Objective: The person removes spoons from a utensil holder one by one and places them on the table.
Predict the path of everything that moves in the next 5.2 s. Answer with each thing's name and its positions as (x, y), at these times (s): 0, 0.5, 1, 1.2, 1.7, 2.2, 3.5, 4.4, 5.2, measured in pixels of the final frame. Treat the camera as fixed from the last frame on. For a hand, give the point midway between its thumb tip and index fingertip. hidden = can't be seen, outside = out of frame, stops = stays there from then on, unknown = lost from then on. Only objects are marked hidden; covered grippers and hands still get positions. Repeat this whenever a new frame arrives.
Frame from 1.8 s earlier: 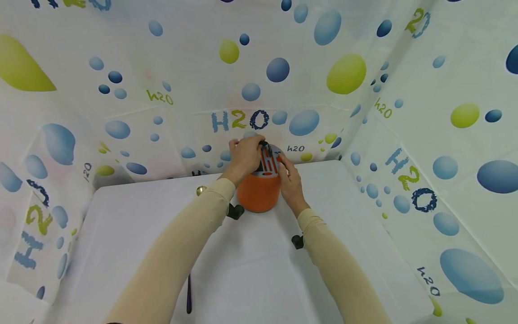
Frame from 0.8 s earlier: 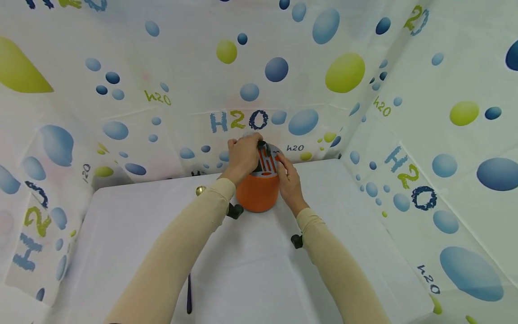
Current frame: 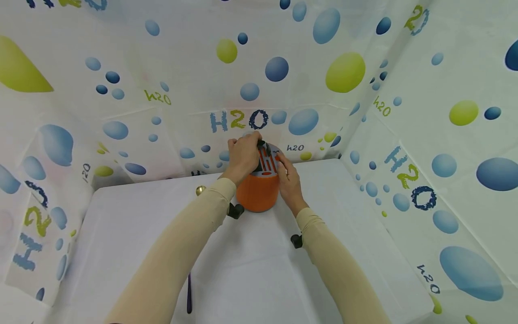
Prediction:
long blue metallic spoon: (261, 147) (260, 145) (257, 142) (256, 141) (254, 138) (253, 136) (253, 132) (256, 129) (250, 135)
left hand: (252, 142) (250, 138) (248, 133) (248, 131) (248, 125) (246, 121) (244, 110) (243, 96) (233, 96)

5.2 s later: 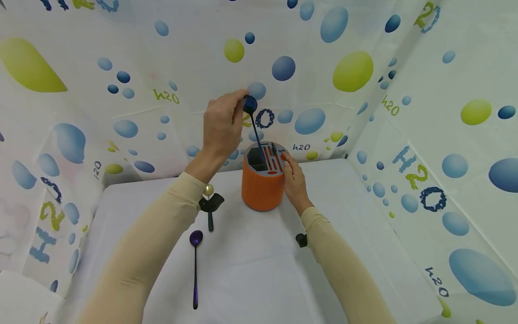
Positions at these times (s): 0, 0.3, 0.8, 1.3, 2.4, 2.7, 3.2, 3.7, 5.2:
long blue metallic spoon: (257, 134) (256, 137) (251, 151) (248, 164) (239, 199) (234, 209) (231, 223) (222, 234) (213, 259)
left hand: (240, 95) (243, 97) (238, 109) (234, 123) (229, 160) (225, 170) (221, 185) (213, 197) (203, 222)

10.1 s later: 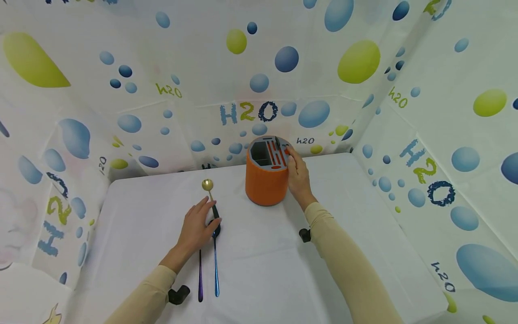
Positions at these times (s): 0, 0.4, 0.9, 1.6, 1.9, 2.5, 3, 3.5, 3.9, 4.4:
left hand: (212, 210) (215, 203) (219, 197) unknown

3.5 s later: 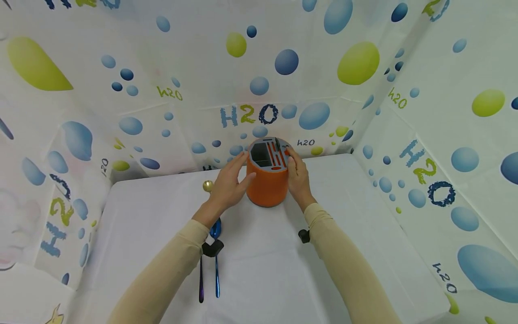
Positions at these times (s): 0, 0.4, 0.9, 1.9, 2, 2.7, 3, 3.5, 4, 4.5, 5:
left hand: (246, 162) (249, 158) (252, 152) (261, 143) (261, 143) (270, 138) (272, 137) (275, 138) (274, 139) stops

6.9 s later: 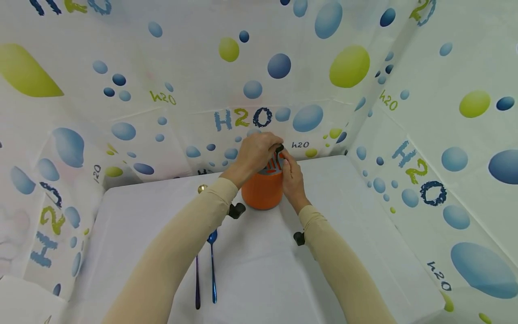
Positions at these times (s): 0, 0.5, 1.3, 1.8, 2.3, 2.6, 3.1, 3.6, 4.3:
left hand: (275, 143) (278, 140) (282, 134) (284, 135) (287, 136) (286, 134) (284, 132) stops

